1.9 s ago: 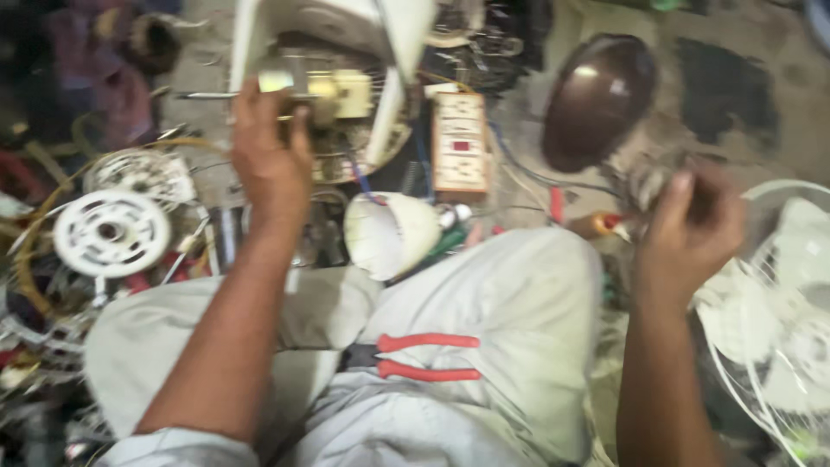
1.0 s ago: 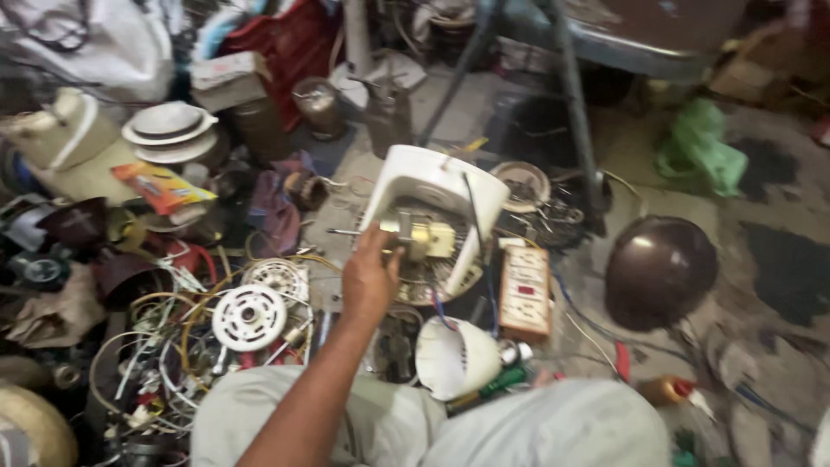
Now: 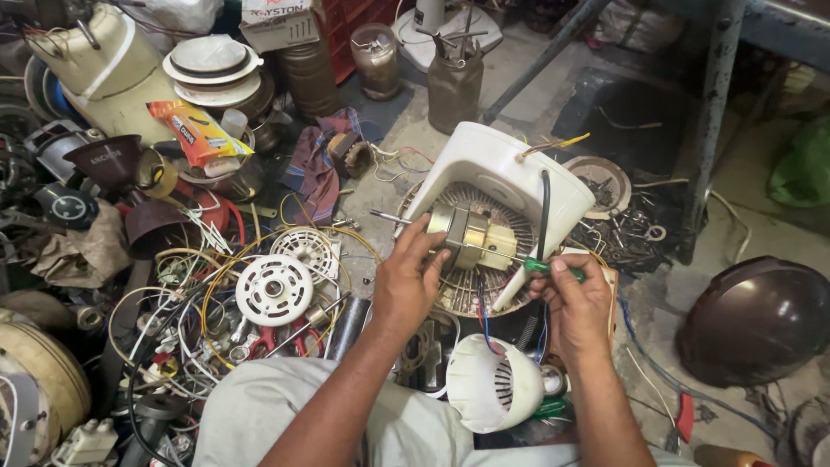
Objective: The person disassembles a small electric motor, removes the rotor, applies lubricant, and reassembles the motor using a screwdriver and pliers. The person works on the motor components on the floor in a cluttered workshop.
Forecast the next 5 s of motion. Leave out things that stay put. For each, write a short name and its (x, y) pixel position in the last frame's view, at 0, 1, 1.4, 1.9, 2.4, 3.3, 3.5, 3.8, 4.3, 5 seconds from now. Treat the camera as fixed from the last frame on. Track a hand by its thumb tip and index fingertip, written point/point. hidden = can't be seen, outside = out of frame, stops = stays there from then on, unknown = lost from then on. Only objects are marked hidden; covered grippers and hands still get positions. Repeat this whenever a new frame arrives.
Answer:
green-handled screwdriver: (530, 263) (521, 267) (521, 265) (516, 263) stops
left hand: (442, 256)/(440, 235) (431, 246)/(434, 235) stops
right hand: (558, 264)/(559, 264) (551, 265)/(551, 258) (547, 263)/(548, 258) (545, 262)/(539, 254) (546, 262)/(546, 251) (542, 263)/(542, 251) (539, 263)/(538, 253) (541, 262)/(540, 251) (541, 266)/(541, 250) (540, 267)/(534, 262)

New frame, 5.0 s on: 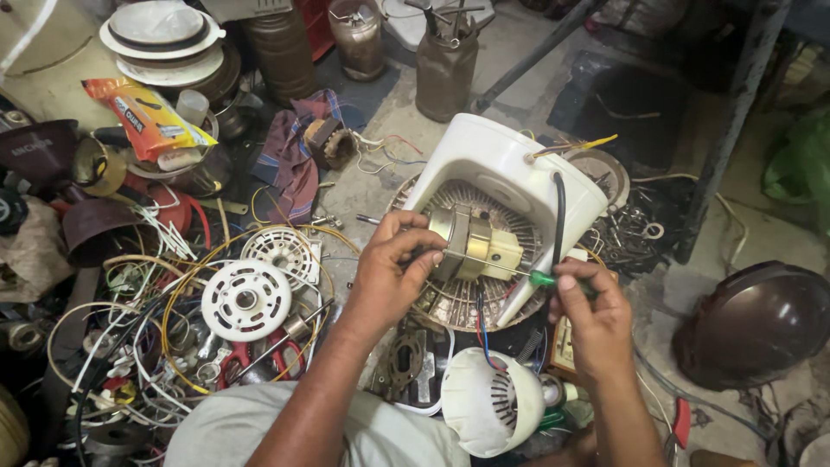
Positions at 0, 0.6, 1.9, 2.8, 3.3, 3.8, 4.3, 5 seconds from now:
metal fan motor with shaft and cream gearbox: (469, 245) (470, 244) (461, 250) (464, 237) (464, 237) (464, 237) (464, 237) (448, 262)
green-handled screwdriver: (534, 278) (523, 288) (516, 294) (550, 289) (542, 305) (447, 385) (498, 325) hidden
left hand: (438, 257)/(442, 245) (465, 274)/(438, 238) (419, 288)/(403, 259) (389, 362)/(390, 354) (387, 348)/(388, 335) (415, 365)/(401, 362) (401, 249)/(409, 248) (433, 318)/(392, 280)
right hand: (566, 278)/(557, 271) (534, 284)/(529, 290) (508, 305)/(516, 287) (548, 302)/(547, 284) (516, 311)/(511, 298) (419, 383)/(415, 367) (477, 312)/(467, 295) (484, 321)/(485, 264)

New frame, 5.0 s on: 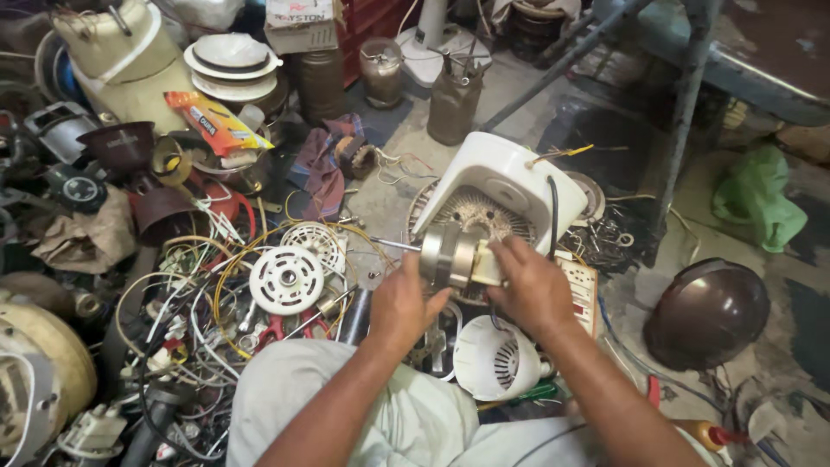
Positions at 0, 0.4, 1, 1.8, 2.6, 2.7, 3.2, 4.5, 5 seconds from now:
metal fan motor with shaft and cream gearbox: (456, 257) (456, 268) (457, 272) (457, 270) (460, 272) (459, 271) (463, 273) stops
left hand: (450, 293)/(418, 262) (416, 282)/(408, 264) (416, 235)/(424, 218) (436, 226)/(437, 221) (446, 235)/(447, 235) (446, 240)/(448, 235) (448, 240)/(449, 235) stops
right hand: (492, 294)/(494, 248) (486, 289)/(492, 254) (491, 250)/(492, 241) (480, 248)/(488, 247) (475, 247)/(481, 248) (476, 247)/(481, 247) (477, 249)/(480, 249) stops

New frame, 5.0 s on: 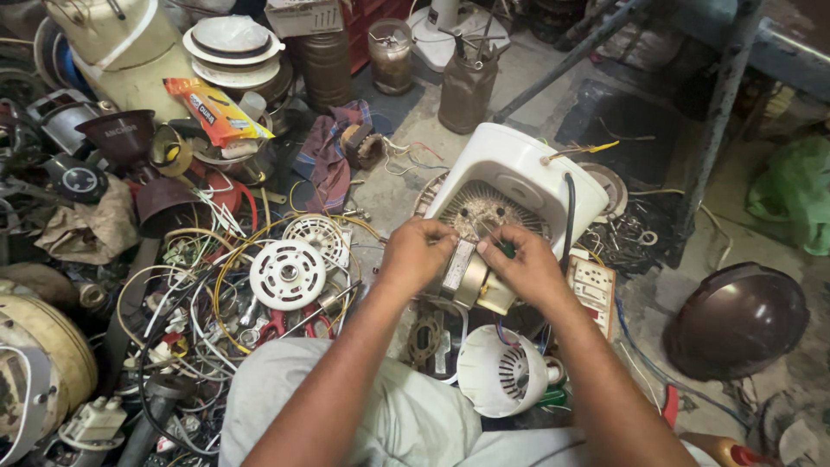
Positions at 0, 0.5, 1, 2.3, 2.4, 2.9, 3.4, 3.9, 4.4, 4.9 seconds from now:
green-handled screwdriver: (503, 246) (549, 281) (541, 286) (529, 281) (529, 279) (528, 280) (523, 279) (525, 282) stops
right hand: (483, 249)/(487, 249) (552, 294)/(548, 276) (535, 297)/(530, 281) (521, 285)/(519, 275) (521, 283)/(520, 273) (521, 285)/(521, 272) (523, 283)/(516, 278) stops

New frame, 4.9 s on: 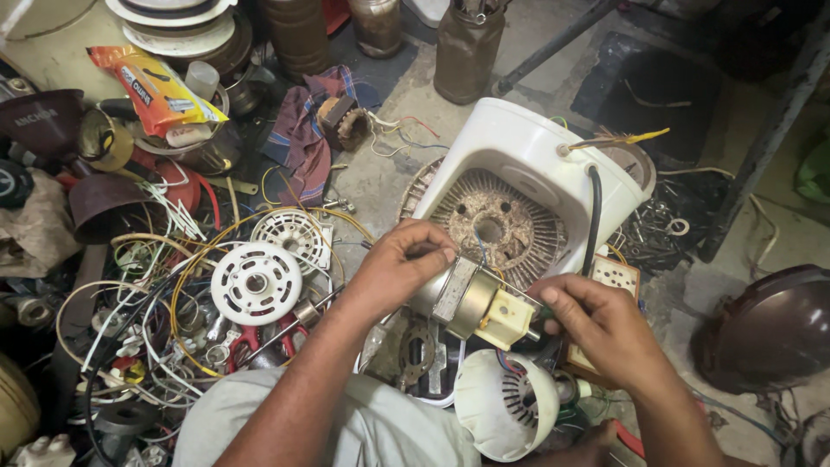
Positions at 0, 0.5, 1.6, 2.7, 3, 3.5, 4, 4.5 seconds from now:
metal fan motor with shaft and cream gearbox: (468, 298) (468, 299) (468, 300) (465, 298) (464, 299) (489, 301) (497, 309) (491, 304)
green-handled screwdriver: (542, 306) (544, 310) (543, 303) (530, 296) (534, 302) (548, 307) (554, 299) (558, 302)
left hand: (450, 257)/(449, 256) (451, 257)/(451, 255) (453, 258)/(455, 257) (451, 260)/(454, 258) (451, 259)/(456, 257) (529, 345)/(475, 251) (522, 360)/(487, 263) (514, 359)/(481, 250)
right hand: (540, 306)/(534, 297) (536, 312)/(533, 299) (539, 315)/(534, 295) (534, 305)/(528, 297) (530, 311)/(528, 302) (551, 312)/(546, 299) (554, 300)/(550, 301) (546, 306)/(554, 302)

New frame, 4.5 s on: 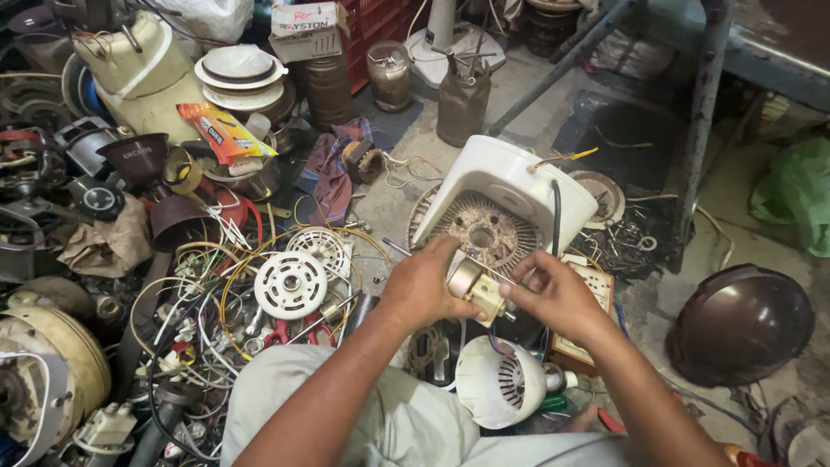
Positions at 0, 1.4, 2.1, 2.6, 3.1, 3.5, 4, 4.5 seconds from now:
metal fan motor with shaft and cream gearbox: (463, 278) (455, 275) (456, 276) (449, 278) stops
green-handled screwdriver: (517, 282) (501, 281) (504, 275) (501, 279) (490, 287) (487, 291) (495, 292) (495, 290)
left hand: (480, 318)/(456, 239) (467, 318)/(453, 238) (467, 320)/(455, 242) (433, 264)/(399, 213) (372, 236)/(381, 233) (374, 235)/(382, 237) stops
right hand: (507, 283)/(515, 284) (506, 289)/(503, 269) (514, 303)/(491, 271) (470, 303)/(499, 263) (455, 295)/(478, 267) (453, 297)/(472, 270) (461, 297)/(479, 271) (463, 296)/(483, 268)

